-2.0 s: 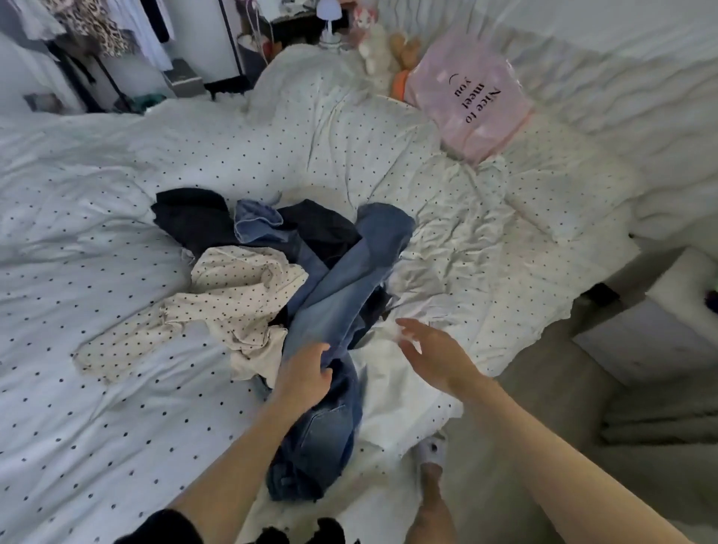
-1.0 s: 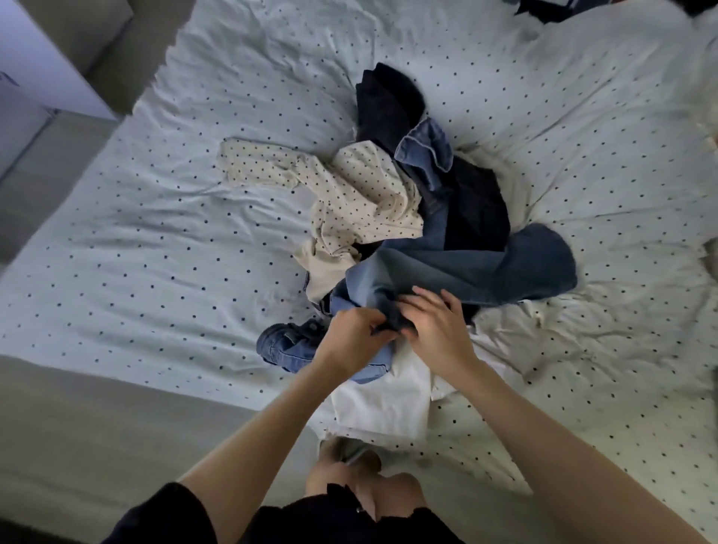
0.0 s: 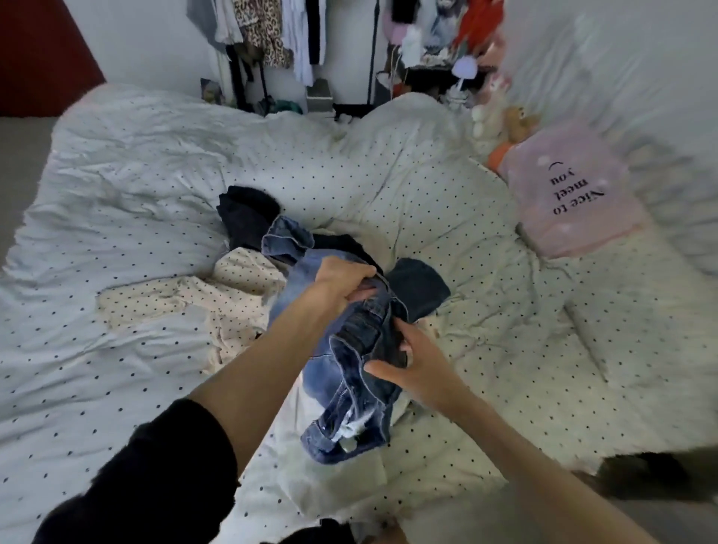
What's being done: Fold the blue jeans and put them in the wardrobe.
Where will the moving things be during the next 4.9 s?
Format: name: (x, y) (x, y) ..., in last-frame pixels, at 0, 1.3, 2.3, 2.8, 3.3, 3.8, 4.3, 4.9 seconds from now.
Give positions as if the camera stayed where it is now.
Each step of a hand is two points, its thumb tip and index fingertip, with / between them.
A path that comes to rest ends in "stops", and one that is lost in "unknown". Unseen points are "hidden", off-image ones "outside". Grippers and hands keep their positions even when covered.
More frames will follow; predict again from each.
blue jeans: (350, 342) (500, 296) (542, 303) (560, 303) (578, 314) (572, 312) (572, 312) (563, 287)
left hand: (371, 272)/(367, 274) (604, 332)/(605, 284) (646, 313)/(638, 293) (716, 312)/(695, 306) (667, 348)/(673, 320) (667, 327)/(659, 318) (515, 288)/(513, 266) (526, 231)/(533, 221)
right hand: (361, 365)/(375, 322) (683, 281)/(673, 276) (673, 322)/(674, 320) (715, 343)/(716, 339) (716, 331)/(713, 335) (705, 308)/(709, 303) (574, 261)/(565, 263) (576, 252)/(584, 248)

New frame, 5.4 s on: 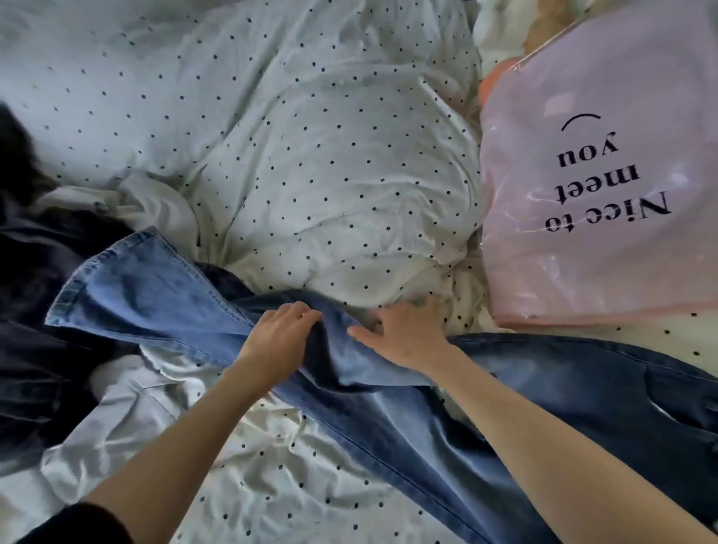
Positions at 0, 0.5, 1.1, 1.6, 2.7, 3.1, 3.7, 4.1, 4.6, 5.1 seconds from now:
blue jeans: (381, 404) (383, 391) (405, 268) (345, 251) (417, 305) (417, 305) (401, 388) (415, 332) (414, 317) (402, 328)
left hand: (299, 328)/(322, 304) (319, 337)/(317, 315) (228, 182)/(229, 173) (114, 104)/(133, 87) (374, 472)/(376, 419) (355, 508)/(383, 460) (358, 504)/(377, 486) (360, 462)/(387, 437) (437, 273)/(454, 256) (447, 265)/(446, 264)
right hand: (354, 326)/(380, 330) (379, 319)/(375, 314) (420, 186)/(422, 188) (400, 205)/(409, 215) outside/(459, 481) outside/(549, 537) outside outside outside (499, 386)/(510, 350)

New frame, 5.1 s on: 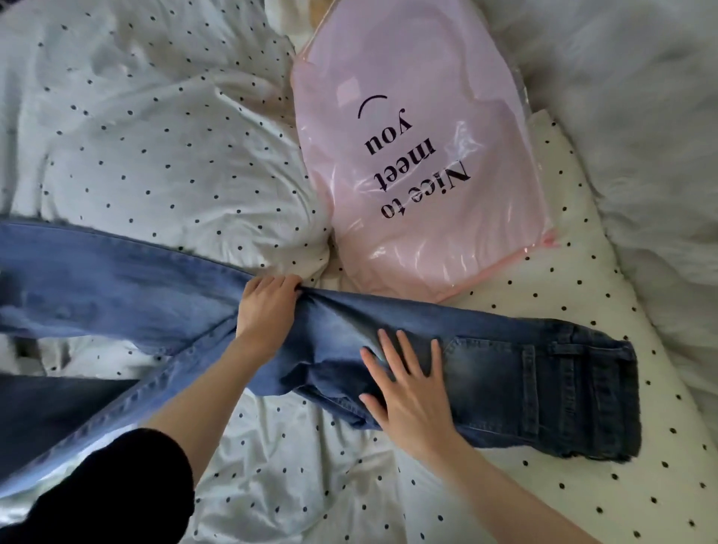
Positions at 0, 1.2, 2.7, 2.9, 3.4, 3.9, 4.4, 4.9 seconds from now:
blue jeans: (309, 342) (384, 358) (384, 358) (384, 358) (326, 408) (242, 359) (286, 351) (319, 408)
left hand: (290, 290)/(291, 288) (381, 448)/(399, 398) (215, 512)/(224, 451) (141, 500)/(137, 448) outside (43, 355)/outside (42, 353)/(44, 356) outside
right hand: (367, 396)/(373, 354) (538, 455)/(506, 391) (361, 467)/(342, 418) (255, 459)/(230, 418) (174, 438)/(183, 441) (160, 355)/(156, 317) (156, 378)/(158, 336) (136, 486)/(123, 433)

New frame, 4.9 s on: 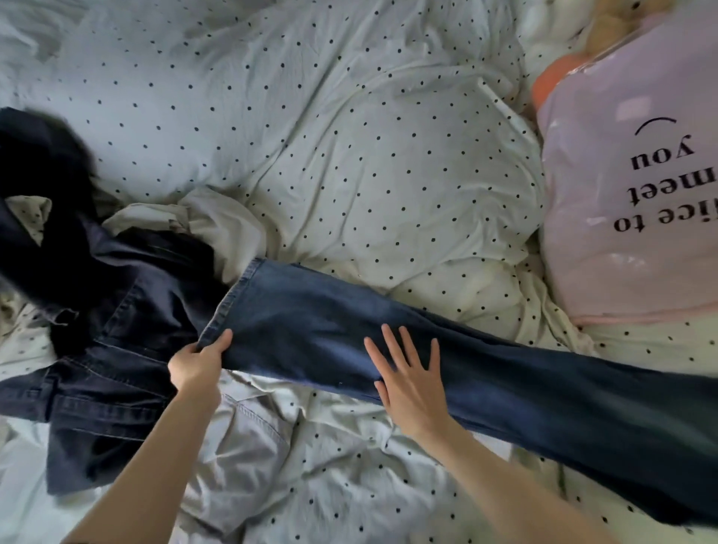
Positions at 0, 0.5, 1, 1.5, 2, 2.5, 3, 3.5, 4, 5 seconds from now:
blue jeans: (494, 381) (499, 378) (499, 378) (499, 378) (499, 378) (540, 390) (592, 415) (496, 389) (559, 409) (452, 383)
left hand: (232, 332)/(222, 345) (411, 412)/(415, 373) (502, 417)/(498, 380) (590, 441)/(576, 402) outside outside outside (631, 417)/(594, 383) (661, 428)/(632, 381) (493, 404)/(460, 373)
right hand: (377, 390)/(371, 344) (513, 435)/(517, 401) (564, 380)/(562, 342) (683, 482)/(665, 443) outside outside outside (717, 470)/(704, 437) (674, 440)/(675, 401) (533, 459)/(518, 416)

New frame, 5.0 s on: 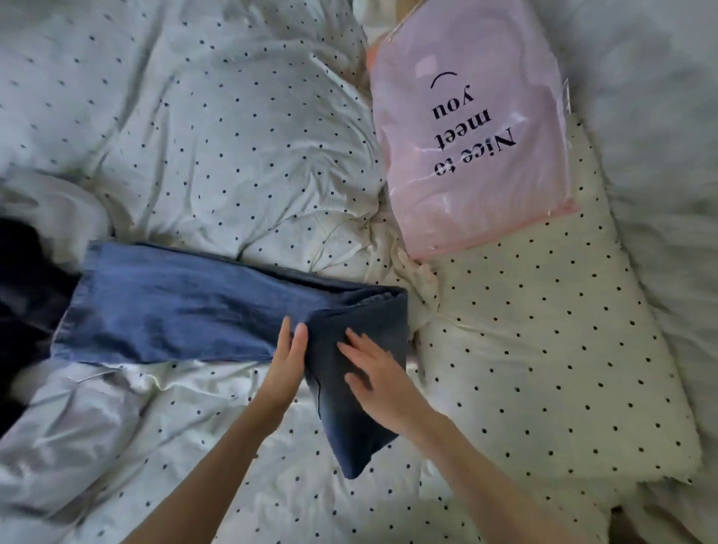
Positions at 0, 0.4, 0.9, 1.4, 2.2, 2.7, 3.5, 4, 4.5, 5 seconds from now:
blue jeans: (286, 320) (255, 322) (234, 316) (230, 315) (140, 297) (149, 303) (162, 308) (172, 318) (302, 362) (309, 353)
left hand: (310, 326)/(295, 310) (315, 355)/(323, 325) (287, 307)/(279, 277) (309, 345)/(309, 317) (145, 348)/(82, 295) (150, 285)/(124, 262) (167, 337)/(142, 293) (187, 400)/(175, 321) (289, 450)/(294, 383) (250, 409)/(295, 361)
right hand: (348, 367)/(338, 334) (345, 383)/(359, 340) (316, 332)/(326, 303) (345, 331)/(377, 303) (150, 295)/(144, 284) (178, 307)/(190, 263) (210, 322)/(231, 302) (208, 322)/(235, 308) (348, 379)/(374, 354) (339, 431)/(342, 372)

